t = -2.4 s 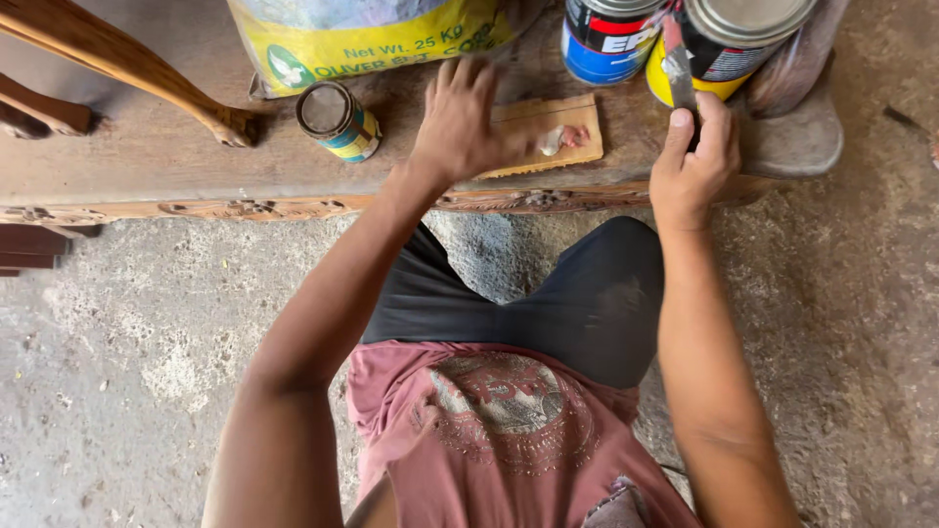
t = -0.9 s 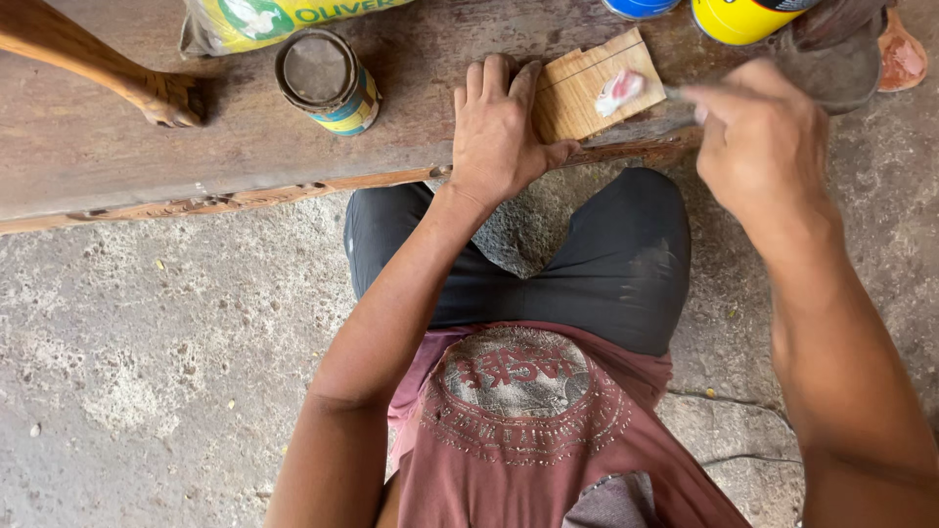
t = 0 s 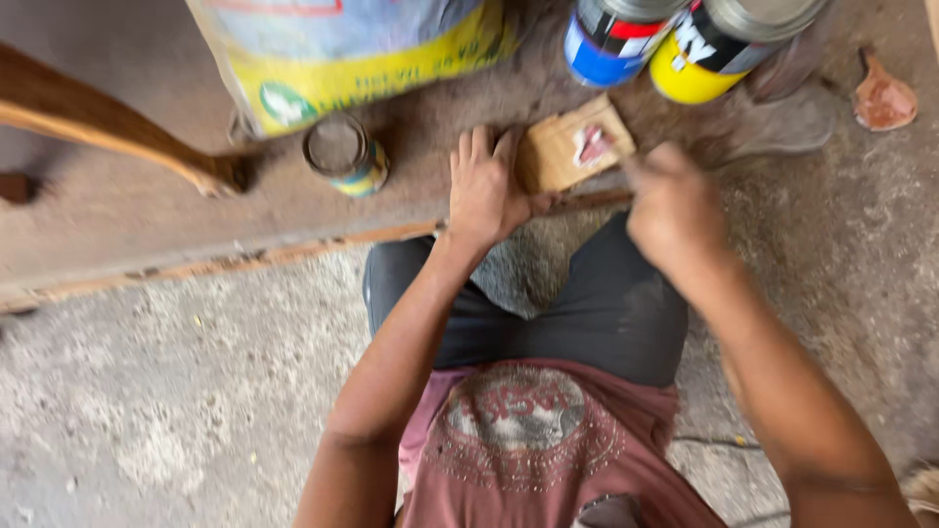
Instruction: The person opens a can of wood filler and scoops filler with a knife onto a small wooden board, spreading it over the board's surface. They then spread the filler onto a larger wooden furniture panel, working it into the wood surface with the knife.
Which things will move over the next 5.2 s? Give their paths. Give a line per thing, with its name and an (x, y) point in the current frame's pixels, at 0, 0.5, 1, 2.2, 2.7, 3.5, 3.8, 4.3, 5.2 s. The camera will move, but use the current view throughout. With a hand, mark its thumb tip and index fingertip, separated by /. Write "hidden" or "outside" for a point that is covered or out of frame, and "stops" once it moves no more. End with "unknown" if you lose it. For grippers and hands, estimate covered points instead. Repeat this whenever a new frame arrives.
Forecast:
small wooden mixing board: (558, 151) (561, 130) hidden hidden hidden hidden hidden hidden hidden
small metal knife: (628, 166) (639, 123) hidden hidden hidden hidden hidden hidden hidden
left hand: (554, 201)/(515, 124) (548, 190)/(517, 97) unknown
right hand: (654, 183)/(629, 163) (672, 157)/(650, 126) unknown

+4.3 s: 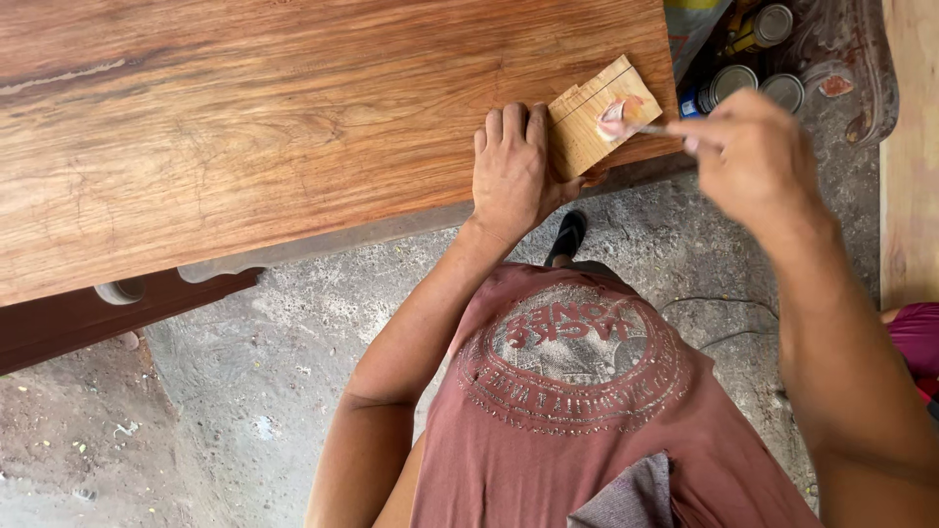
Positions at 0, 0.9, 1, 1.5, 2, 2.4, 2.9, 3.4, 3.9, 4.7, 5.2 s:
small metal knife: (660, 131) (663, 107) (633, 130) (646, 144) (637, 150) (671, 111) (643, 139) (630, 131) (660, 110) (635, 140) (669, 141)
right hand: (673, 133)/(659, 132) (680, 129)/(662, 126) (682, 134)/(661, 128) (666, 165)/(658, 150) (668, 160)/(651, 148) (682, 133)/(666, 130) (670, 142)/(656, 138) (676, 137)/(657, 134) (683, 124)/(671, 125) (667, 165)/(652, 149) (675, 151)/(670, 129)

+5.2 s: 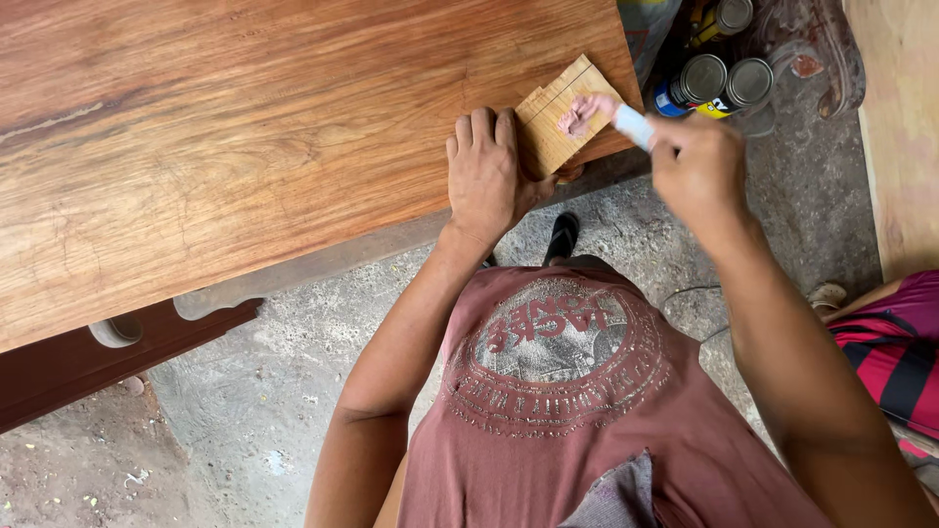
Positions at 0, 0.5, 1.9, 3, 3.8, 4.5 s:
small metal knife: (640, 132) (616, 133) (601, 147) (613, 136) (606, 113) (619, 155)
right hand: (646, 141)/(639, 120) (633, 145)/(626, 121) (634, 159)/(620, 142) (638, 133)/(625, 119) (644, 109)/(626, 111) (646, 152)/(628, 142)

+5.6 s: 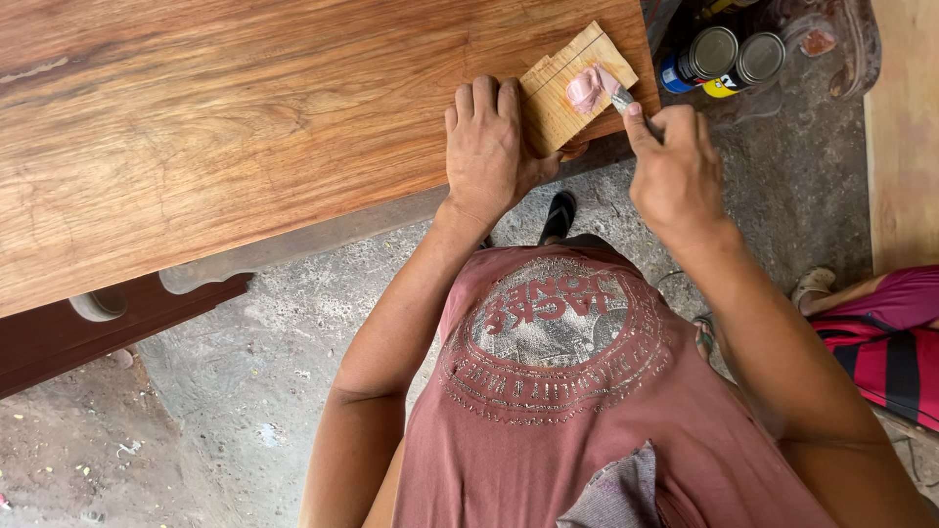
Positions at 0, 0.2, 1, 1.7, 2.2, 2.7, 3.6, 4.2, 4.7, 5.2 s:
small wooden mixing board: (558, 98) (559, 96) (559, 98) (571, 116) (571, 116) (563, 117) (563, 115) (499, 79) stops
small metal knife: (627, 104) (663, 92) (622, 92) (626, 150) (637, 132) (681, 137) (666, 132) (737, 179) (759, 144) (785, 106)
small yellow and teal can: hidden hidden hidden hidden hidden hidden hidden hidden (572, 148) (645, 148)
left hand: (551, 156)/(509, 81) (552, 156)/(509, 80) (551, 158)/(510, 84) (573, 177)/(525, 103) (564, 178)/(521, 101) (559, 179)/(520, 95) (549, 169)/(506, 95) (612, 204)/(595, 170) (588, 154)/(554, 122) (635, 201)/(597, 127)
right hand: (641, 137)/(632, 111) (675, 123)/(664, 97) (650, 111)/(636, 97) (631, 194)/(631, 160) (637, 143)/(644, 155) (690, 157)/(694, 129) (683, 163)/(676, 146) (750, 202)/(750, 189) (769, 226)/(764, 215) (801, 129)/(799, 110)

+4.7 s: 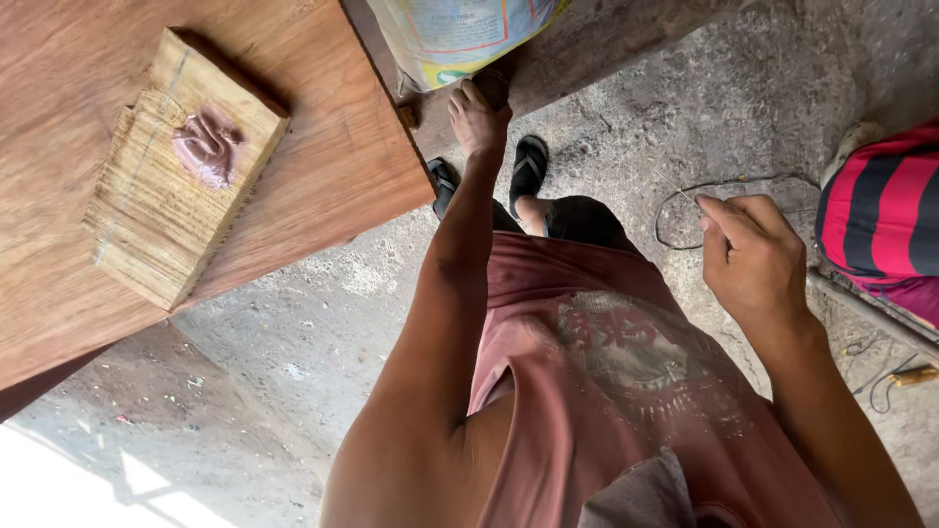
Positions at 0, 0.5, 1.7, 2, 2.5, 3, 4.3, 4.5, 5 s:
small metal knife: (661, 140) (690, 84) (221, 136) (221, 132) outside outside (102, 109) (225, 129) (293, 150)
small yellow and teal can: (490, 89) (401, 245) (41, 77) outside outside stops
round metal can lid: hidden (384, 265) (40, 41) (6, 66) outside outside outside outside (6, 90)
left hand: (515, 95)/(459, 59) (422, 298)/(299, 249) (83, 118)/outside (67, 140)/outside outside outside (34, 199)/outside (47, 152)/outside (221, 251)/(74, 179)
right hand: (710, 219)/(705, 204) (718, 119)/(711, 92) (276, 174)/(230, 124) (262, 160)/(209, 113) outside outside (151, 119)/(105, 101) (269, 146)/(247, 132) (348, 202)/(313, 157)

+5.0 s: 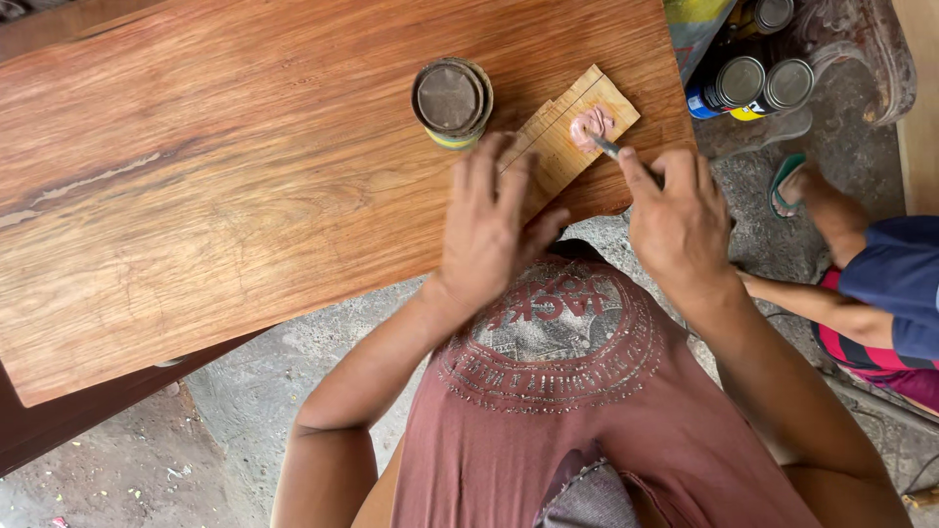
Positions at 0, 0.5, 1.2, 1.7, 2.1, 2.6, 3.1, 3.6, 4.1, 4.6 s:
small metal knife: (613, 151) (636, 136) (611, 166) (629, 145) (614, 172) (606, 152) (627, 130) (618, 141) (627, 139) (628, 149)
left hand: (558, 206)/(519, 139) (549, 207)/(536, 160) (545, 209)/(533, 160) (546, 212)/(534, 161) (546, 213)/(535, 163) (545, 212)/(534, 162) (545, 210)/(529, 160) stops
right hand: (643, 185)/(631, 154) (653, 177)/(638, 155) (647, 166)/(634, 157) (645, 196)/(634, 171) (650, 191)/(628, 171) (648, 163)/(632, 155) (669, 145)/(648, 140) (653, 172)/(643, 154) (652, 156)/(641, 149) (641, 176)/(632, 156)

